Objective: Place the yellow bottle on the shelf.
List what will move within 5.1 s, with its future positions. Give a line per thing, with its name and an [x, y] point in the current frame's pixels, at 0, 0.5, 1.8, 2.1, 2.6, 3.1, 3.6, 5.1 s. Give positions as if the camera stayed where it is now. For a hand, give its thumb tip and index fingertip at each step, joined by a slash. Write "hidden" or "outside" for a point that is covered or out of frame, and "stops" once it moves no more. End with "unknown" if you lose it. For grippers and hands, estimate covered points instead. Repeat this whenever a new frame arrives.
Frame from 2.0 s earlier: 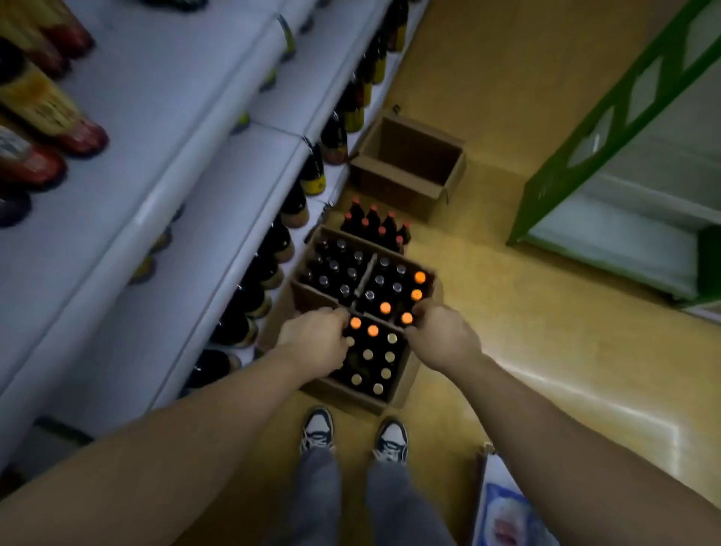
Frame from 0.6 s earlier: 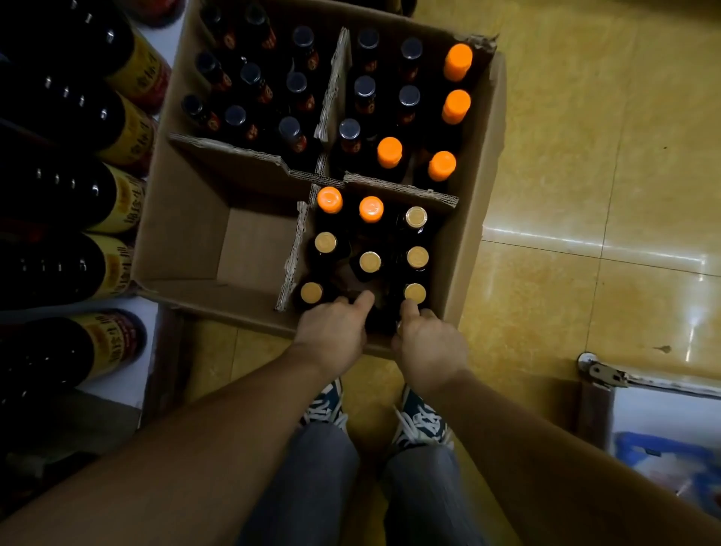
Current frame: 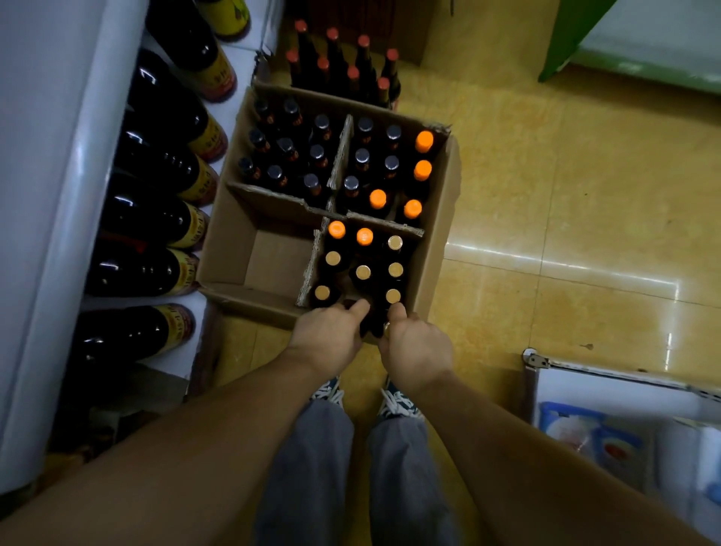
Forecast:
yellow-label cooking wine bottle: [354, 313] [334, 315] hidden hidden hidden hidden hidden hidden
yellow-label cooking wine bottle: [385, 323] [400, 331] hidden hidden hidden hidden hidden hidden
left hand: [359, 328]/[363, 310] [340, 334]/[342, 282] unknown
right hand: [390, 329]/[394, 313] [403, 341]/[414, 291] unknown

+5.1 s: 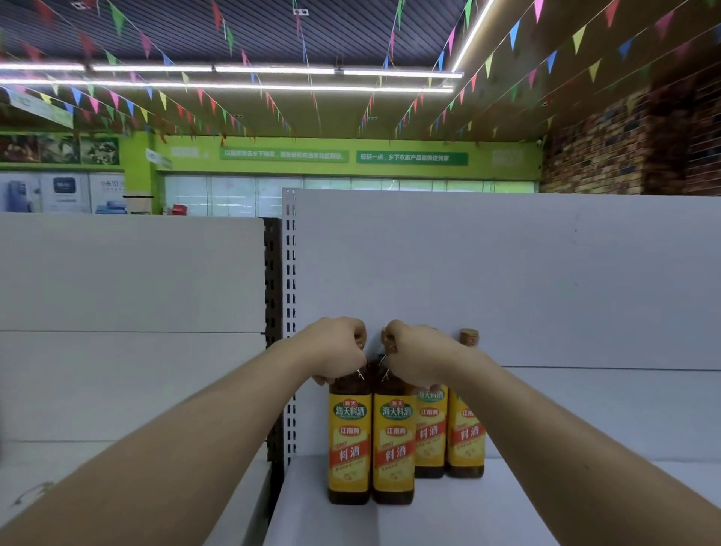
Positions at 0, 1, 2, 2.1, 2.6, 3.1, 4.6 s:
left hand: [356, 353]/[360, 348] [360, 353]/[360, 321] outside outside unknown
right hand: [398, 352]/[396, 342] [392, 356]/[388, 326] outside outside unknown

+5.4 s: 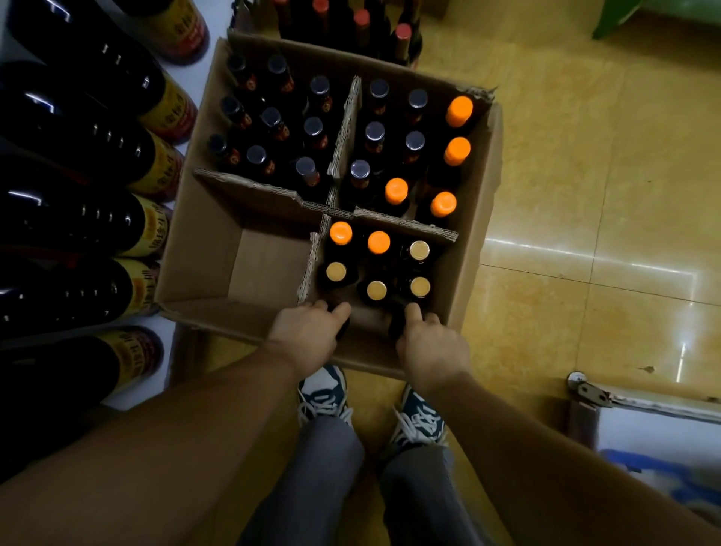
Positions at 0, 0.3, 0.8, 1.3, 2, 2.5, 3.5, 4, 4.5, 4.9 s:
yellow-label cooking wine bottle: [337, 321] [339, 330] [341, 386] hidden hidden hidden hidden hidden hidden hidden
yellow-label cooking wine bottle: [403, 323] [406, 340] [552, 402] hidden hidden hidden hidden hidden hidden hidden
left hand: [331, 328]/[343, 304] [331, 333]/[344, 312] [317, 424]/[350, 296] unknown
right hand: [405, 329]/[409, 313] [417, 353]/[418, 327] [614, 452]/[572, 316] unknown

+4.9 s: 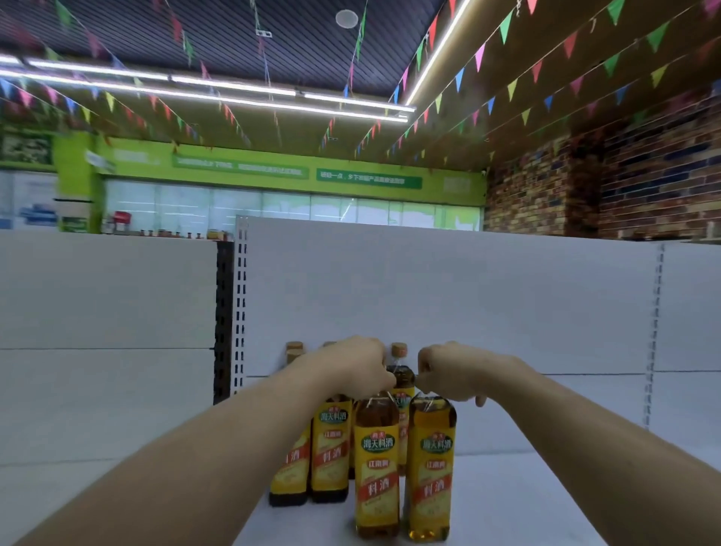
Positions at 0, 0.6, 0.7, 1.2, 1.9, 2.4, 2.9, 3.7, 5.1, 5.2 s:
yellow-label cooking wine bottle: [377, 462] [374, 454] [374, 453] [374, 452] [375, 447] [374, 437] stops
yellow-label cooking wine bottle: [430, 463] [428, 456] [427, 456] [428, 455] [422, 448] [414, 439] [408, 431] stops
left hand: [389, 373]/[378, 377] [389, 376]/[385, 375] [389, 377]/[384, 376] [390, 377]/[382, 347] [388, 458]/[364, 465] [382, 450]/[361, 465] [375, 446]/[355, 455] [350, 488]/[346, 487] unknown
right hand: [425, 378]/[433, 382] [420, 379]/[421, 376] [418, 378]/[419, 371] [417, 379]/[418, 358] [414, 456]/[433, 444] [405, 443]/[423, 439] [399, 437]/[414, 432] [403, 498]/[413, 497] unknown

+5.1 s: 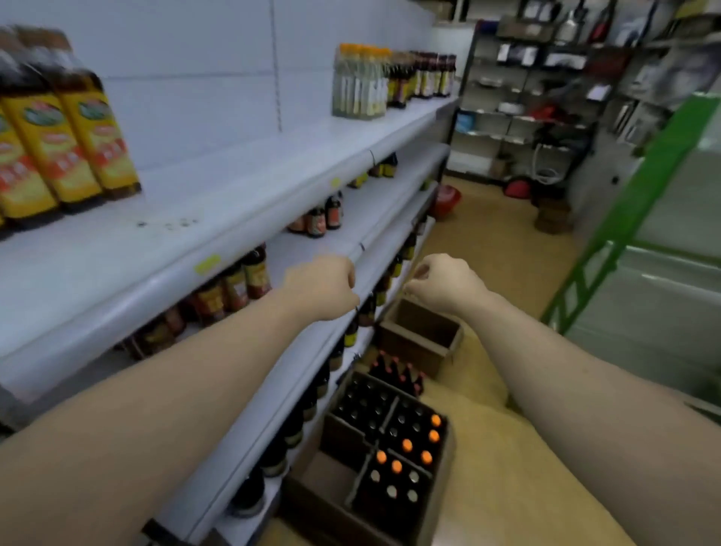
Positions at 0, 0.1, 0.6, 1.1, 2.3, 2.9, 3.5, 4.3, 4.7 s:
yellow-label cooking wine bottle: [392, 493] [392, 493] [392, 493] [392, 493] [397, 500] [409, 460] [417, 385] [399, 306] [347, 267]
yellow-label cooking wine bottle: [412, 496] [412, 496] [412, 496] [412, 496] [412, 502] [423, 461] [440, 393] [442, 304] [403, 268]
left hand: [350, 292]/[344, 285] [374, 311]/[371, 307] [399, 396]/[396, 391] [396, 485]/[394, 479] [397, 497]/[399, 487] [407, 460]/[409, 451] [418, 367]/[417, 361] [396, 269]/[388, 268] [353, 209]/[340, 210]
right hand: [408, 282]/[422, 284] [430, 298]/[438, 299] [446, 388]/[448, 385] [426, 477]/[429, 474] [413, 499]/[413, 493] [426, 463]/[424, 453] [437, 373]/[433, 360] [429, 264]/[437, 264] [381, 210]/[395, 210]

